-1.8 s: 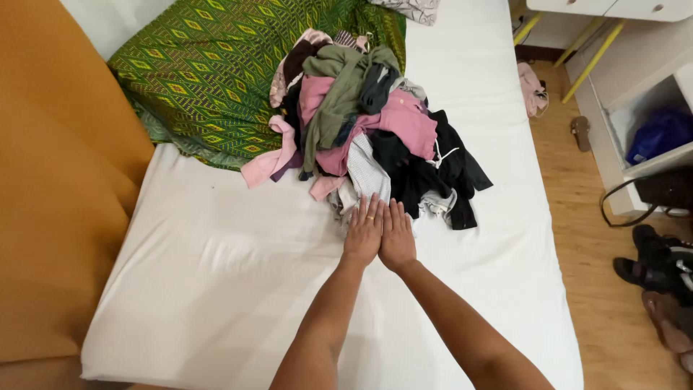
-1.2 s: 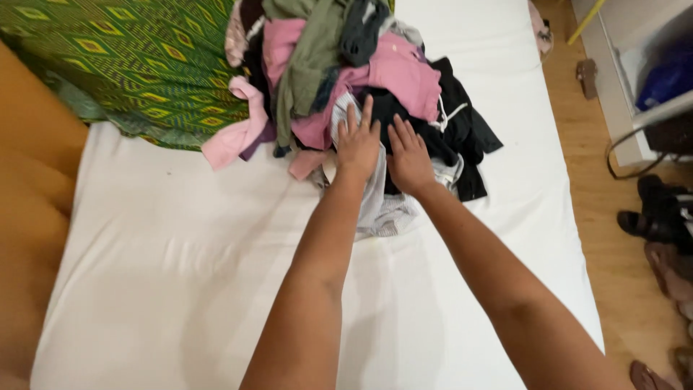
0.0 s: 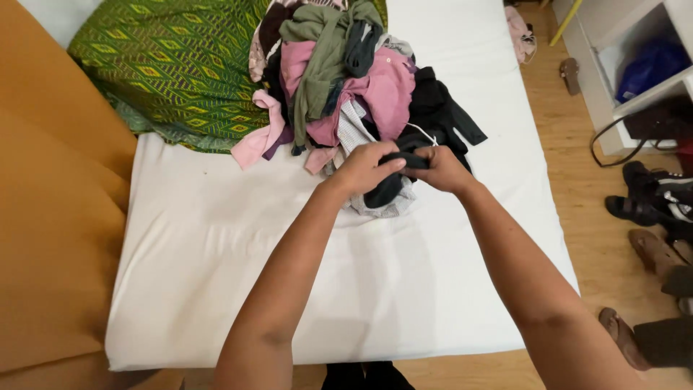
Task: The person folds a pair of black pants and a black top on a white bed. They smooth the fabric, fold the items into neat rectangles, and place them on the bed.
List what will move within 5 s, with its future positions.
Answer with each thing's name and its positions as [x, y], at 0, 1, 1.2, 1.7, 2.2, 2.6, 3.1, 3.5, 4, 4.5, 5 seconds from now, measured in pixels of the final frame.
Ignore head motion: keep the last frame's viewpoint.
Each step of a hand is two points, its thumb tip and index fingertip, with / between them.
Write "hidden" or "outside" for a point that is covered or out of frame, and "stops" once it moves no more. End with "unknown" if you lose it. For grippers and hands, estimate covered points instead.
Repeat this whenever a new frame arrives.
black pants with white drawstring: [403, 165] [423, 173] [420, 160] [426, 201] [422, 189] [410, 217] [458, 251] [408, 232] [406, 260] [390, 260] [397, 247]
left hand: [403, 164]/[396, 160] [478, 167]/[504, 168] [462, 134]/[492, 121] [471, 193]/[461, 161] [602, 228]/[599, 200] [457, 195]/[448, 157] [474, 243]/[497, 157] [441, 209]/[480, 174] [415, 219]/[435, 195] [440, 229]/[436, 210] [417, 202]/[412, 186]
right hand: [404, 172]/[408, 171] [417, 202]/[414, 196] [451, 178]/[436, 181] [476, 179]/[485, 185] [437, 193]/[452, 162] [460, 193]/[454, 162] [480, 207]/[496, 182] [443, 268]/[439, 208] [454, 263]/[456, 214] [441, 247]/[452, 218] [434, 230]/[448, 181]

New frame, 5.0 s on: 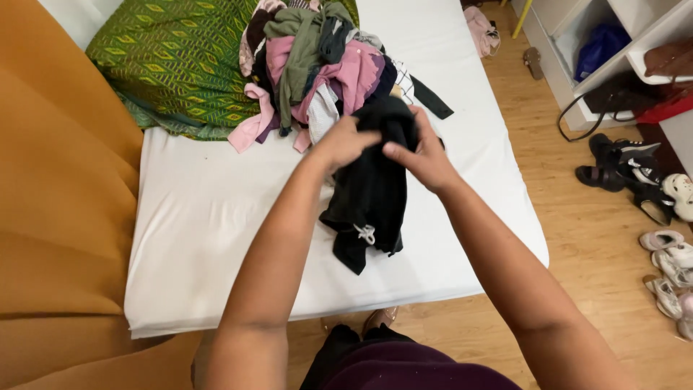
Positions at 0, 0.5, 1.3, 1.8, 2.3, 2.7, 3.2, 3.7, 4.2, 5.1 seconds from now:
black pants with white drawstring: [370, 184] [354, 183] [342, 167] [361, 206] [399, 130] [392, 218] [401, 246] [396, 248] [390, 248] [387, 247]
black top with buttoned cuff: hidden hidden [362, 118] [354, 146] stops
left hand: [378, 137]/[376, 129] [381, 158]/[376, 136] [315, 164]/[312, 136] [335, 189]/[344, 164] [366, 140]/[353, 121] [380, 281]/[369, 274] [381, 293]/[374, 287] [362, 251]/[350, 232] [330, 298]/[316, 291] [365, 272]/[347, 254]
right hand: [386, 144]/[394, 106] [393, 112]/[389, 115] [405, 165]/[413, 147] [448, 188]/[435, 178] [501, 139]/[495, 134] [494, 251]/[476, 248] [406, 314]/[406, 291] [401, 274]/[400, 246] [449, 277]/[441, 266] [414, 279]/[407, 258]

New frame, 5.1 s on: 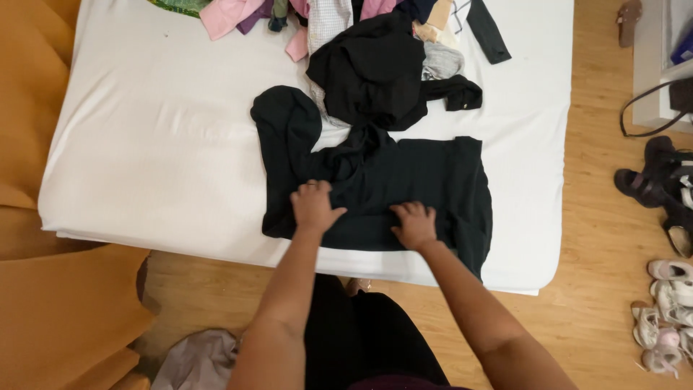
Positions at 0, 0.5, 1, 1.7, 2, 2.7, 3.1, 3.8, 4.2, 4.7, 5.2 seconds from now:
black pants with white drawstring: [374, 190] [371, 191] [360, 185] [369, 184] [385, 183] [396, 183] [400, 177] [392, 171] [397, 171] [390, 179] [401, 181]
left hand: [342, 212]/[327, 187] [356, 179]/[361, 175] [328, 150]/[307, 128] [380, 205]/[370, 172] [403, 185]/[398, 183] [394, 198]/[394, 200] [418, 180]/[411, 164] [494, 130]/[491, 117] [485, 127]/[486, 127] [530, 151]/[529, 148] [540, 154]/[539, 148]
right hand: [394, 230]/[393, 207] [360, 201]/[363, 188] [360, 177]/[372, 165] [404, 196]/[406, 189] [434, 194]/[432, 182] [540, 203]/[526, 205] [539, 172]/[522, 165] [491, 144]/[493, 142] [534, 139]/[535, 142] [527, 163]/[529, 154] [533, 193]/[525, 183]

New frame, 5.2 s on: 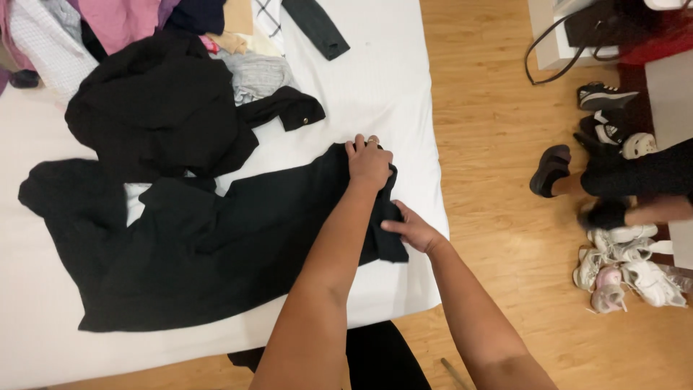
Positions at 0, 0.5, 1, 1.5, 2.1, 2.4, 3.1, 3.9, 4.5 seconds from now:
black pants with white drawstring: [222, 249] [240, 235] [256, 228] [265, 219] [264, 210] [256, 227] [205, 239] [179, 250] [191, 251]
left hand: [385, 172]/[385, 164] [394, 198]/[393, 184] [391, 211]/[387, 185] [400, 222]/[382, 187] [339, 219]/[321, 191] [274, 238]/[243, 218] [115, 260]/[73, 252] [121, 272]/[90, 260] [137, 291]/[114, 276]
right hand: [382, 222]/[378, 207] [399, 227]/[417, 214] [413, 224]/[418, 223] [425, 191]/[427, 194] [364, 221]/[362, 193] [319, 225]/[328, 188] [182, 292]/[169, 260] [126, 221]/[98, 209] [193, 245]/[181, 242]

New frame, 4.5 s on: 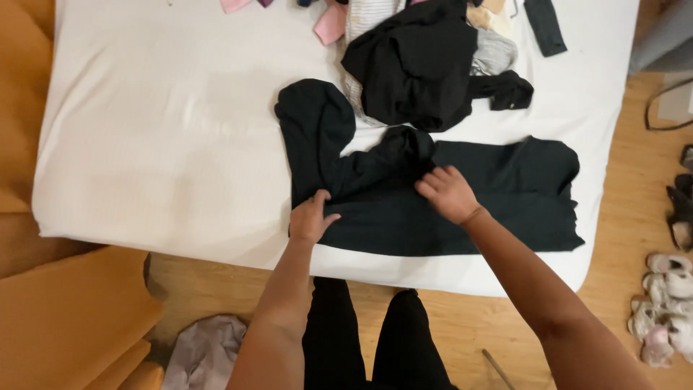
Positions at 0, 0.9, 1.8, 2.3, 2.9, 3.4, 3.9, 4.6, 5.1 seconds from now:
black pants with white drawstring: [417, 197] [421, 189] [444, 188] [443, 185] [444, 178] [438, 178] [424, 196] [424, 203] [445, 205]
left hand: [338, 218]/[324, 198] [325, 228]/[336, 209] [459, 147]/[461, 140] [412, 126]/[407, 124] [383, 103]/[379, 95] [372, 101]/[379, 91] [359, 217]/[359, 220] [485, 209]/[487, 203] [543, 197]/[548, 190]
right hand: [429, 193]/[420, 186] [434, 219]/[430, 199] [479, 152]/[480, 126] [522, 159]/[527, 150] [542, 154]/[531, 150] [475, 155]/[468, 140] [474, 207]/[466, 201] [512, 207]/[505, 198] [598, 173]/[589, 169]

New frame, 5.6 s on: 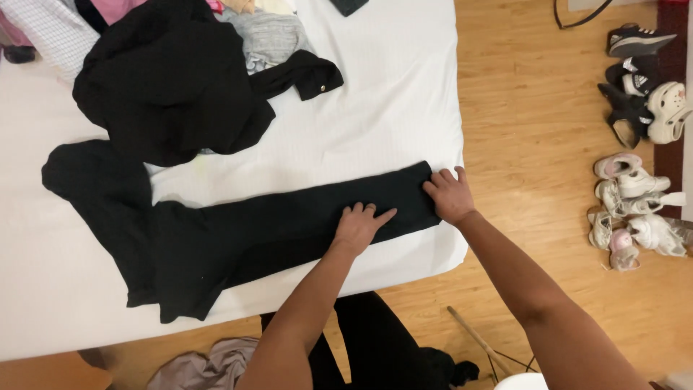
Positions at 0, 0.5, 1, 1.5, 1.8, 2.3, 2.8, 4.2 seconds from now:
black pants with white drawstring: [260, 236] [266, 234] [263, 231] [255, 236] [246, 238] [221, 246] [181, 265] [215, 255]
left hand: [367, 226]/[393, 210] [411, 214]/[421, 208] [405, 218]/[419, 209] [352, 211]/[350, 186] [316, 220]/[296, 190] [241, 231]/[225, 199] [119, 249]/[102, 213] [156, 199]/[161, 197]
right hand: [434, 195]/[427, 189] [424, 164]/[432, 180] [429, 159]/[428, 166] [374, 201]/[371, 178] [362, 189]/[377, 160] [236, 234]/[237, 200] [135, 265]/[132, 234] [239, 251]/[261, 245]

